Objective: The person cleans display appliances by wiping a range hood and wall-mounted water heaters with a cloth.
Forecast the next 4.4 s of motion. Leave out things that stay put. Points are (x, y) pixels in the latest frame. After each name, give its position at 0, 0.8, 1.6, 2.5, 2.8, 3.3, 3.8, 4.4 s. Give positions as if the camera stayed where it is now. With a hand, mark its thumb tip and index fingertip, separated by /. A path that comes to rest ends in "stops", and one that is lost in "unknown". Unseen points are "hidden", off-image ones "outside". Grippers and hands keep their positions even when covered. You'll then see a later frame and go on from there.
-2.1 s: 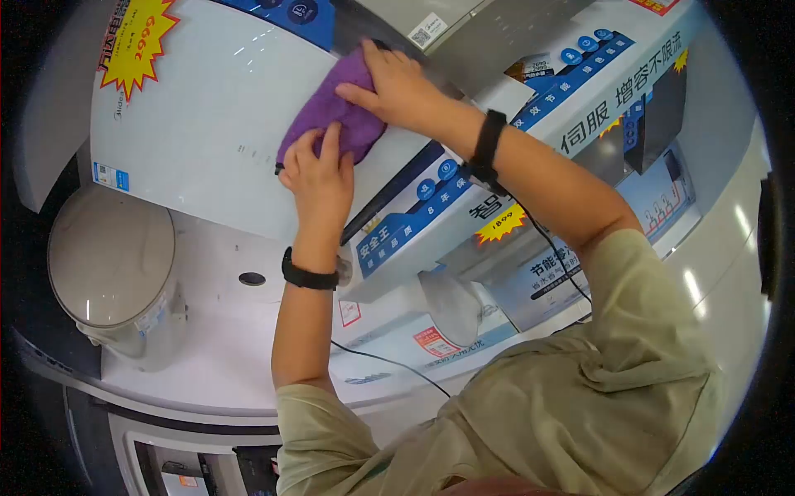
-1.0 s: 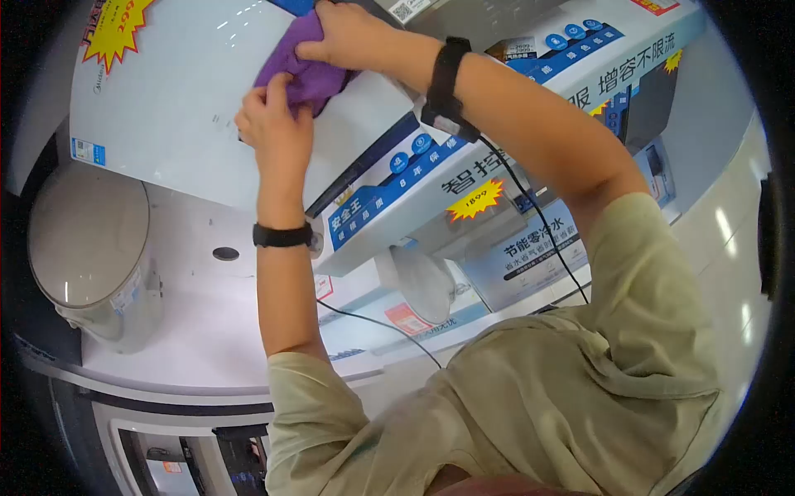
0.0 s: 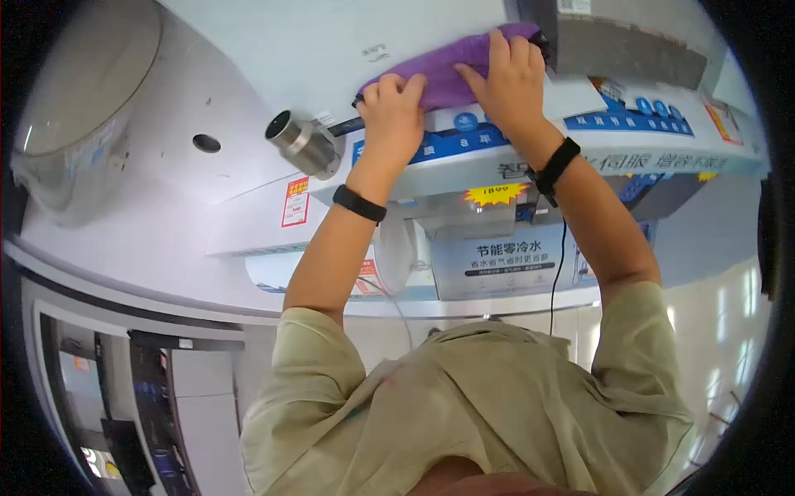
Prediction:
purple cleaning cloth: (447, 69) outside (229, 33) outside outside (254, 56) (273, 43) (334, 41)
left hand: (414, 109)/(423, 82) (241, 11)/outside (244, 65)/(252, 44) outside (187, 3)/outside (262, 63)/(278, 46) (243, 45)/(215, 42) (296, 60)/(264, 39)
right hand: (460, 65)/(491, 33) outside (223, 63)/(201, 48) (177, 4)/outside (194, 20)/(160, 10) (254, 82)/(218, 79) (288, 35)/(250, 14) (353, 48)/(323, 24)

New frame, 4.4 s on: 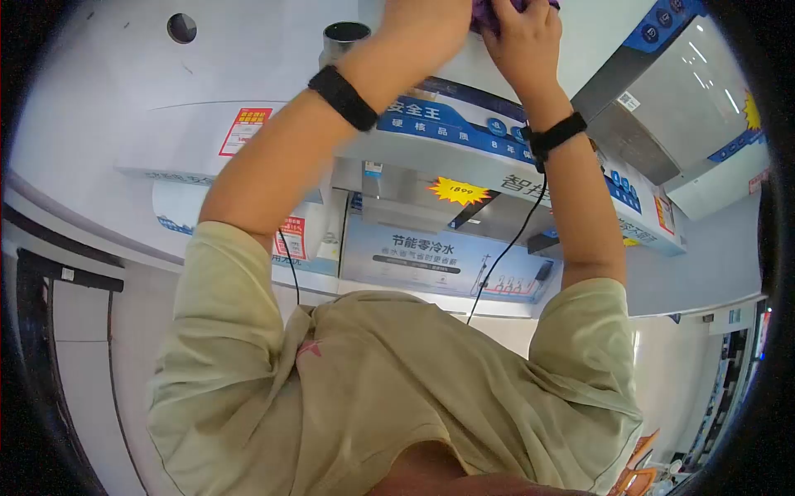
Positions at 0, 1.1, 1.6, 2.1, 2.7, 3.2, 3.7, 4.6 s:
purple cleaning cloth: (497, 10) (399, 282) (301, 353) (268, 362) (243, 206) (255, 202) hidden hidden
left hand: outside (378, 274)/(383, 267) (290, 349)/(304, 337) (233, 363)/(251, 359) (213, 206)/(209, 204) (263, 199)/(258, 190) (227, 187)/(228, 179) (264, 193)/(263, 181)
right hand: (495, 24)/outside (413, 279)/(406, 265) (312, 347)/(308, 340) (288, 347)/(287, 339) (263, 216)/(263, 199) (274, 206)/(282, 193) (229, 180)/(238, 172) (273, 190)/(283, 185)

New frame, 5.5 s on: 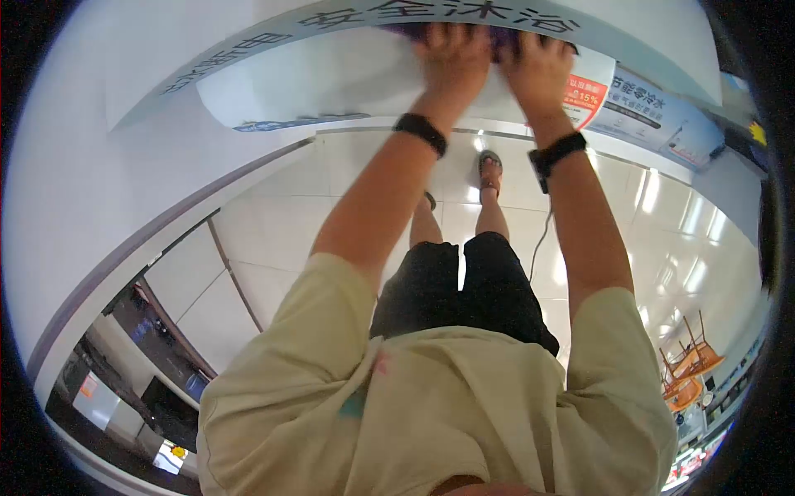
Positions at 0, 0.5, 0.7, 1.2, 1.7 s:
left hand: (484, 48)/(477, 21) (423, 11)/outside (334, 17)/outside (247, 47)/(237, 36) (338, 15)/outside
right hand: (506, 43)/(519, 26) (437, 17)/(462, 5) (349, 16)/outside (287, 48)/(298, 26) (352, 19)/(366, 0)

